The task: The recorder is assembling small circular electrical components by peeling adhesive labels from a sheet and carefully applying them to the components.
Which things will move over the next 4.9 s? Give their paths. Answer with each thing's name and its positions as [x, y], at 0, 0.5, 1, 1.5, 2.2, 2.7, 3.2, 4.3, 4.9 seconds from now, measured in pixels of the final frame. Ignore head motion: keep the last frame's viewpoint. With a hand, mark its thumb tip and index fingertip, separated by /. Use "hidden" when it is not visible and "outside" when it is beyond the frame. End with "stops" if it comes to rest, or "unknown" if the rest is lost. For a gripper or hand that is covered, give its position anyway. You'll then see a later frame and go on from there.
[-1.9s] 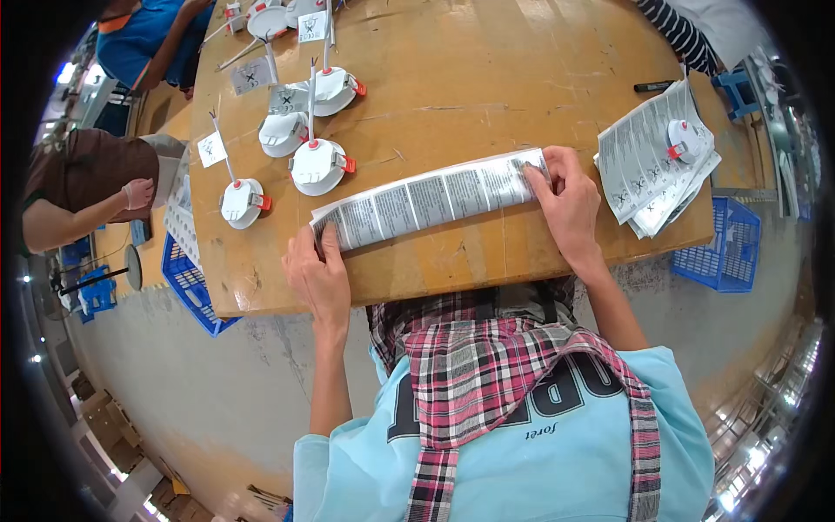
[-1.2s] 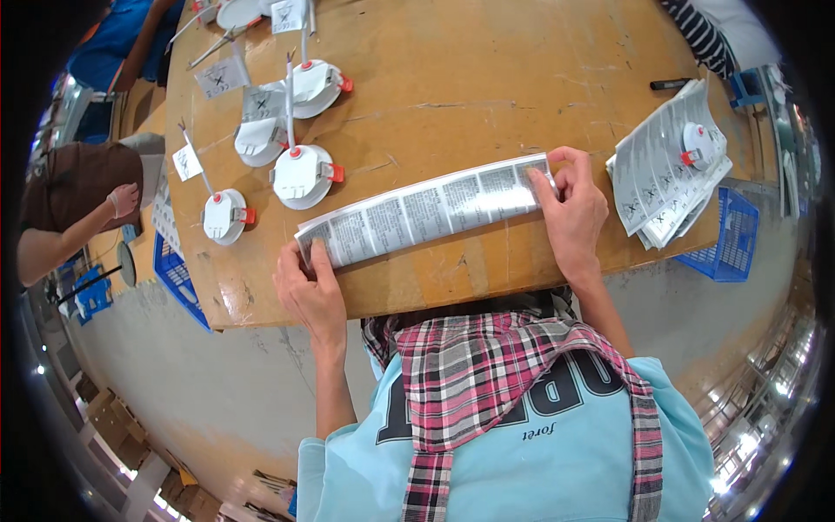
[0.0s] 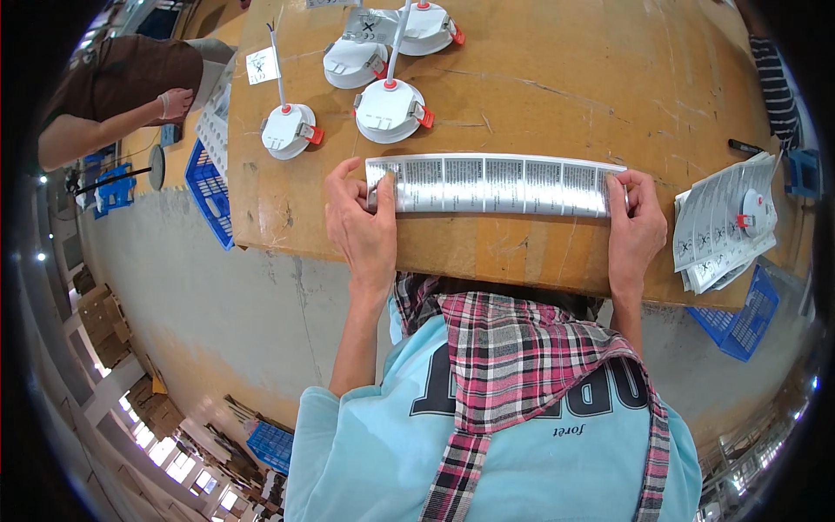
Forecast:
long silver label sheet: [496, 184] [499, 179] [506, 173] [502, 169] [498, 168] [506, 180] [503, 177] [511, 174] [516, 177]
left hand: [385, 178]/[354, 166] [384, 174]/[377, 163] [406, 192]/[448, 184] [414, 185]/[482, 201] [431, 204]/[488, 196] [479, 219]/[529, 210] [485, 208]/[534, 196] [481, 202]/[531, 197] [488, 204]/[533, 198]
right hand: [613, 182]/[619, 184] [612, 178]/[619, 180] [609, 171]/[618, 174] [611, 167]/[619, 172] [614, 169]/[626, 168] [615, 181]/[625, 180] [604, 191]/[609, 166] [573, 241]/[557, 208] [652, 261]/[655, 232]

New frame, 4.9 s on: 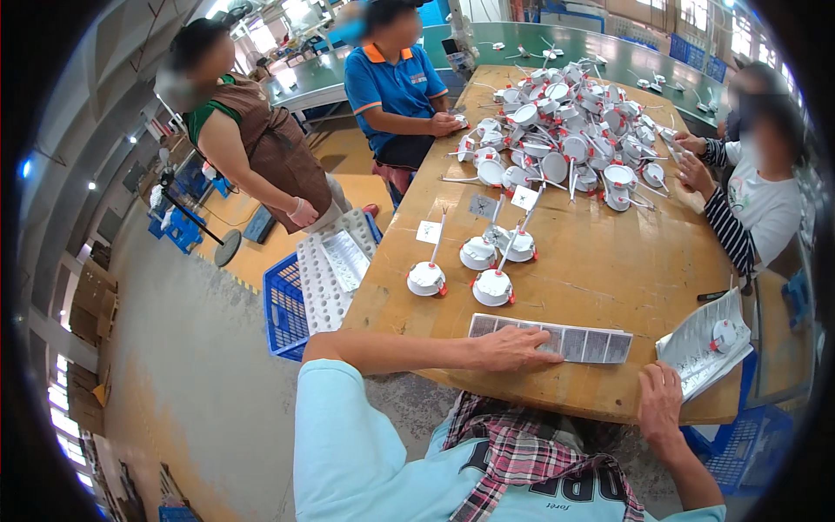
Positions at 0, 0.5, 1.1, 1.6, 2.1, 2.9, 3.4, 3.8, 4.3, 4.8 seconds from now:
long silver label sheet: [553, 342] [549, 336] [562, 322] [569, 344] [571, 354] [624, 337] [562, 379] [445, 314] [470, 273] [507, 231]
left hand: [533, 360]/[562, 356] [533, 360]/[559, 354] [541, 335]/[558, 325] [576, 326]/[571, 313] [570, 331]/[564, 314] [463, 298]/[464, 275] [559, 372]/[555, 359] [430, 317]/[433, 319] [461, 268]/[483, 267] [509, 216]/[525, 228]
right hand: [645, 392]/[644, 370] [580, 367]/[578, 350] [559, 320]/[563, 304] [592, 327]/[598, 323] [609, 334]/[617, 334] [677, 340]/[683, 345] [609, 369]/[622, 368] [695, 345]/[696, 349] [563, 303]/[556, 304] [550, 300]/[544, 299]

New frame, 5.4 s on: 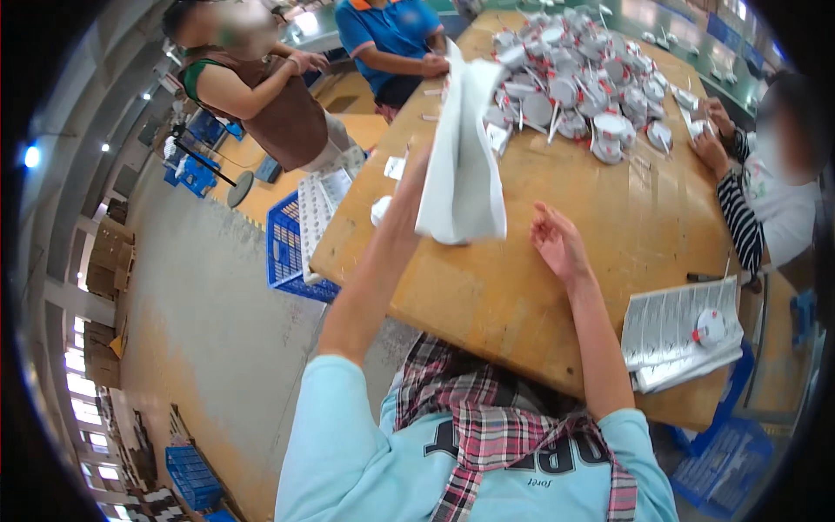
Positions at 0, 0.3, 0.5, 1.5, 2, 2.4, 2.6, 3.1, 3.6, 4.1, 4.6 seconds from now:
long silver label sheet: [462, 150] [407, 195] [499, 248] [529, 250] [540, 252] [545, 252] [543, 257] [513, 266] [481, 281] [486, 303] [513, 232]
left hand: [453, 146]/[475, 144] [396, 202]/[418, 192] [483, 230]/[500, 235] [519, 273]/[520, 272] [515, 289]/[522, 286] [509, 305]/[516, 297] [505, 309]/[513, 302] [508, 237]/[512, 244] [488, 251]/[490, 255] [489, 278]/[492, 276] [441, 198]/[439, 184]
right hand: [550, 212]/[537, 205] [561, 217]/[544, 213] [569, 210]/[538, 211] [555, 217]/[552, 213] [567, 213]/[561, 212] [571, 217]/[566, 214] [572, 215]/[569, 222] [538, 223]/[526, 223] [573, 209]/[575, 199] [524, 276]/[528, 272] [567, 217]/[576, 216]

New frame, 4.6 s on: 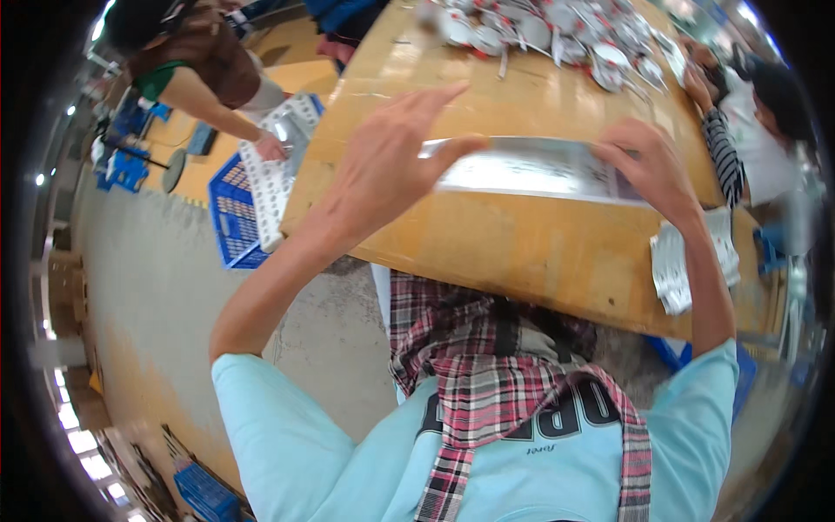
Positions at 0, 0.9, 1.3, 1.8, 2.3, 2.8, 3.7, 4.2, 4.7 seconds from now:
long silver label sheet: [535, 170] [464, 176] [490, 187] [462, 184] [524, 216] [615, 158] [594, 209] [608, 221] [608, 221]
round white downlight with red clips and cable: [455, 29] [455, 29] [455, 29] [455, 29] [455, 29] [455, 29] [455, 29] [451, 43] [449, 84]
left hand: [460, 129]/[447, 110] [425, 165]/[414, 173] [461, 173]/[450, 179] [440, 177]/[429, 175] [509, 198]/[494, 189] [393, 96]/[403, 107] [540, 153]/[540, 159] [454, 42]/[435, 38] [440, 80]/[437, 77]
right hand: [605, 152]/[609, 152] [606, 132]/[588, 136] [532, 166]/[527, 165] [647, 161]/[637, 168] [571, 219]/[568, 204] [644, 183]/[640, 185] [608, 189]/[620, 168] [629, 179]/[649, 143] [557, 152]/[547, 149]

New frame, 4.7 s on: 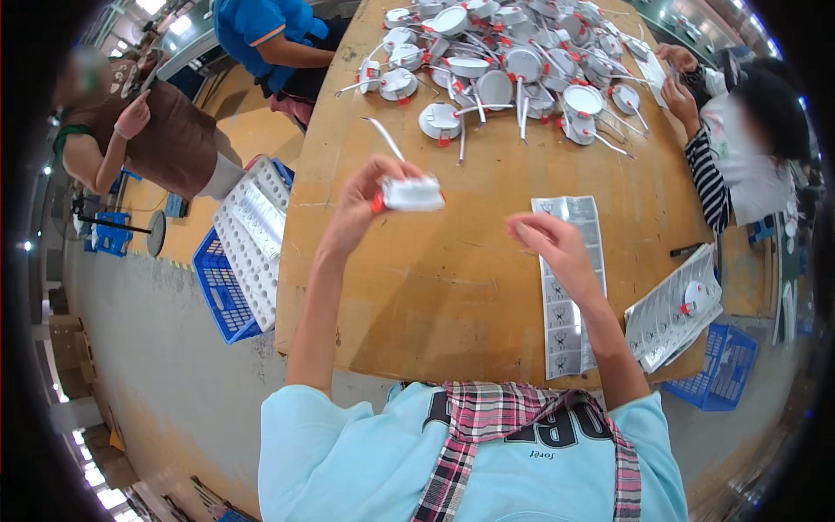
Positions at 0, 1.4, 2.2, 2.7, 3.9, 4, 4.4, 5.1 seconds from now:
long silver label sheet: [571, 287] [571, 287] [571, 287] [575, 274] [579, 274] [578, 274] [575, 278] [567, 266]
round white downlight with red clips and cable: [411, 194] [485, 259] stops
left hand: [402, 183]/[397, 172] [496, 269]/[480, 237] [491, 269]/[478, 234] [548, 230]/[521, 193] [541, 216]/[541, 214] [541, 216]/[540, 214] [538, 219]/[538, 220] [537, 231]/[517, 209]
right hand: [521, 227]/[511, 220] [519, 193]/[508, 202] [559, 174]/[552, 173] [564, 226]/[570, 208] [555, 218]/[555, 215] [555, 218]/[555, 216] [560, 218]/[557, 216] [702, 215]/[700, 209]

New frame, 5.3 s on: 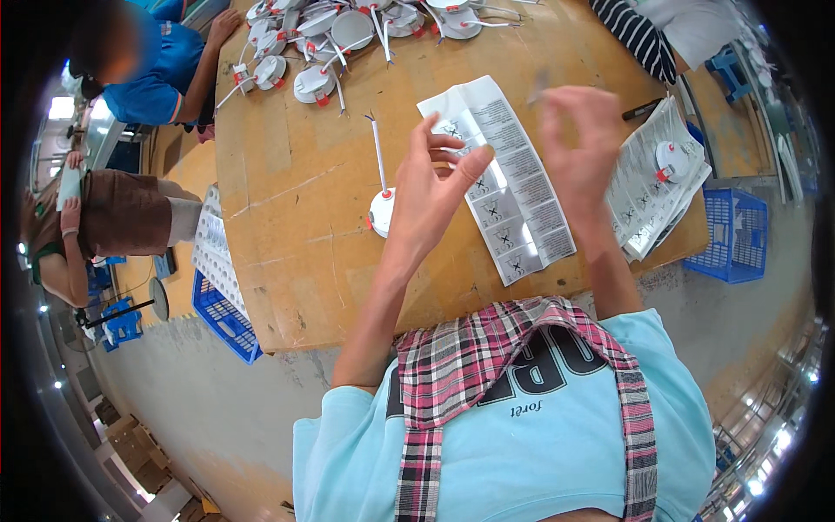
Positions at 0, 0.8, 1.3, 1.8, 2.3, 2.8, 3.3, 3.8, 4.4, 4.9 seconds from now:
small silver adhesive label: [540, 89] [434, 165] [404, 168] [387, 150] [389, 145] [390, 145] [389, 146] [389, 147] [391, 143] [397, 138]
left hand: [470, 144]/[440, 122] [422, 160]/[424, 157] [387, 163]/[389, 163] [369, 147]/[373, 149] [373, 141]/[374, 143] [373, 138]/[375, 142] [372, 140]/[376, 140] [374, 146]/[379, 140] [381, 153]/[383, 135] [411, 214]/[393, 183]
right hand: [546, 109]/[546, 100] [452, 149]/[450, 130] [418, 159]/[419, 158] [400, 138]/[399, 135] [400, 137]/[399, 121] [401, 136]/[401, 120] [401, 137]/[403, 119] [407, 153]/[410, 118] [383, 141]/[398, 138] [397, 128]/[409, 131]

